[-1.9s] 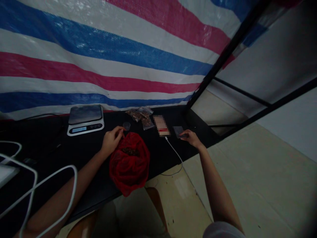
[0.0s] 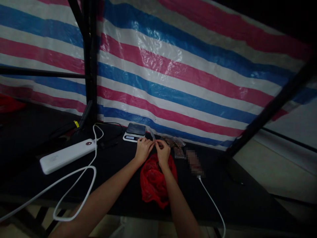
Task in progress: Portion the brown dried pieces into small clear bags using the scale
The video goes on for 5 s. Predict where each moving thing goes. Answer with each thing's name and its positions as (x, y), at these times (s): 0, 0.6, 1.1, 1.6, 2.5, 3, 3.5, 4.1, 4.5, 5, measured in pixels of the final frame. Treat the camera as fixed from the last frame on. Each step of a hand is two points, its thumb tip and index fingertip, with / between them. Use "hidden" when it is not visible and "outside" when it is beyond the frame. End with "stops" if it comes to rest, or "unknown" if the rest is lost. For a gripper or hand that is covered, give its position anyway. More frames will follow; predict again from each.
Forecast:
small clear zip bag: (152, 135) (158, 134) (154, 137) (158, 137) (162, 141) (161, 143) (161, 144) (155, 137) (137, 124) (139, 128)
left hand: (154, 144)/(155, 143) (161, 141)/(162, 142) (159, 144)/(159, 144) (158, 143)/(159, 144) (157, 143)/(156, 143) (158, 146)/(162, 141) (164, 152)/(165, 140) (157, 141)/(156, 133) (140, 127)/(138, 122) (157, 140)/(158, 132)
right hand: (157, 142)/(155, 141) (163, 140)/(161, 138) (160, 143)/(159, 142) (161, 142)/(160, 141) (163, 143)/(162, 145) (163, 143)/(162, 143) (163, 143)/(160, 143) (165, 142)/(164, 136) (159, 146)/(158, 142) (161, 147)/(159, 146)

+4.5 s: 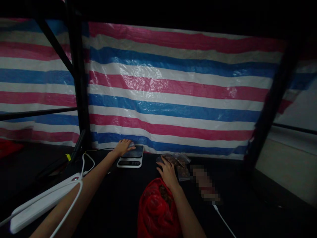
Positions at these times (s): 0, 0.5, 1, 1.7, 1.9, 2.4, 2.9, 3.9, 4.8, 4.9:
red plastic bag of dried pieces: (158, 210) (158, 210) (160, 187) (148, 179) (147, 179) (151, 180) (147, 181) (140, 174) (151, 179) (149, 180)
small clear plastic cup: (159, 160) (159, 165) (162, 157) (153, 174) (158, 174) (162, 173) (156, 174) (144, 172) (161, 155) (161, 156)
left hand: (135, 148)/(133, 143) (149, 162)/(150, 151) (152, 187)/(157, 184) (141, 175)/(139, 175) (142, 176)/(136, 177) (144, 174)/(140, 163) (140, 171)/(140, 171) (136, 165)/(137, 165) (153, 162)/(154, 159) (144, 154)/(145, 146)
right hand: (158, 168)/(156, 163) (160, 169)/(158, 169) (161, 160)/(162, 153) (153, 181)/(151, 171) (157, 179)/(155, 171) (166, 175)/(160, 170) (160, 177)/(154, 171) (143, 180)/(143, 169) (161, 159)/(163, 152) (160, 160)/(162, 152)

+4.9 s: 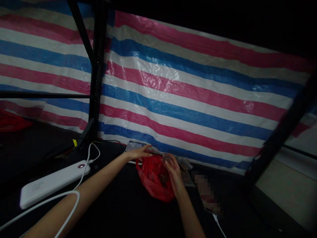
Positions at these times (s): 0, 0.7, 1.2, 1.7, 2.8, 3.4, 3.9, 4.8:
red plastic bag of dried pieces: (156, 178) (156, 178) (156, 178) (156, 178) (156, 178) (152, 186) (141, 182) (143, 181)
small clear zip bag: (136, 145) (145, 147) (151, 164) (150, 166) (138, 147) stops
small clear plastic cup: (166, 158) (168, 158) (165, 159) (161, 160) (173, 157) (162, 171) (154, 174) (154, 171)
left hand: (150, 154)/(152, 146) (146, 152)/(146, 145) (156, 165)/(158, 161) (155, 164)/(157, 161) (152, 158)/(152, 150) (161, 173)/(162, 169) (143, 165)/(142, 163) (143, 163)/(143, 164)
right hand: (166, 162)/(168, 154) (166, 161)/(170, 155) (165, 161)/(167, 154) (163, 163)/(164, 153) (174, 159)/(176, 152) (163, 175)/(160, 169) (153, 178)/(152, 170) (153, 175)/(151, 167)

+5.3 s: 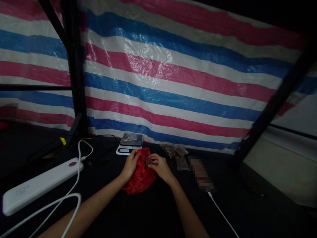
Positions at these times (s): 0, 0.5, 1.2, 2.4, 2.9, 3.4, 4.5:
red plastic bag of dried pieces: (140, 173) (147, 172) (150, 175) (150, 175) (150, 175) (151, 174) (158, 176)
small clear zip bag: (131, 138) (131, 138) (132, 140) (144, 154) (133, 137) (129, 138) (129, 138)
small clear plastic cup: (150, 161) (156, 150) (164, 147) (156, 148) (165, 145) (169, 142) (160, 161)
left hand: (140, 153)/(141, 154) (146, 155)/(147, 156) (137, 140)/(136, 134) (150, 151)/(153, 147) (138, 138)/(135, 132) (168, 168)/(172, 159) (148, 156)/(146, 158)
right hand: (149, 166)/(148, 158) (158, 153)/(157, 146) (167, 148)/(166, 144) (160, 150)/(159, 142) (168, 147)/(167, 142) (173, 146)/(171, 142) (161, 164)/(159, 159)

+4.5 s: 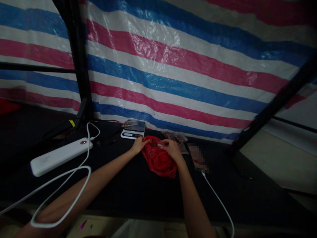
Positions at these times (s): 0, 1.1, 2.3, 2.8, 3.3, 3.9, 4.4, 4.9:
red plastic bag of dried pieces: (159, 157) (155, 156) (158, 166) (158, 166) (158, 166) (158, 166) (158, 166) (157, 163)
small clear zip bag: (133, 124) (133, 124) (135, 124) (149, 133) (148, 138) (138, 117) (137, 122) (135, 124)
small clear plastic cup: (161, 145) (154, 143) (166, 131) (162, 130) (154, 135) (165, 131) (169, 132) (155, 137)
left hand: (150, 140)/(148, 142) (146, 136)/(147, 137) (136, 129)/(138, 122) (154, 139)/(157, 134) (153, 144)/(155, 139) (143, 122)/(141, 117) (146, 123)/(145, 120) (152, 140)/(153, 141)
right hand: (161, 148)/(160, 143) (155, 145)/(155, 141) (171, 132)/(166, 132) (166, 133)/(167, 128) (157, 139)/(155, 131) (168, 133)/(170, 129) (174, 133)/(174, 129) (160, 139)/(159, 138)

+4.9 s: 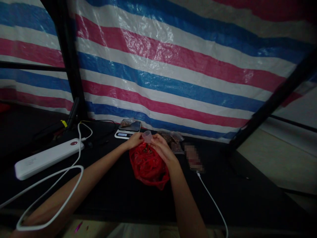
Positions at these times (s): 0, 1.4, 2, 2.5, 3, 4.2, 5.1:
red plastic bag of dried pieces: (150, 164) (141, 151) (143, 149) (142, 149) (151, 161) (154, 162) (154, 162)
small clear zip bag: (129, 123) (129, 123) (129, 123) (129, 123) (129, 123) (140, 130) (149, 134)
small clear plastic cup: (147, 137) (144, 145) (146, 144) (145, 144) (150, 135) (154, 132) (158, 134)
left hand: (146, 140)/(147, 141) (135, 133)/(138, 135) (137, 129)/(139, 135) (137, 132)/(138, 136) (145, 144)/(148, 141) (144, 136)/(143, 128) (154, 136)/(155, 134)
right hand: (152, 140)/(152, 138) (144, 148)/(146, 143) (146, 149)/(147, 143) (146, 147)/(148, 142) (150, 139)/(151, 132) (157, 135)/(157, 130) (161, 134)/(163, 132)

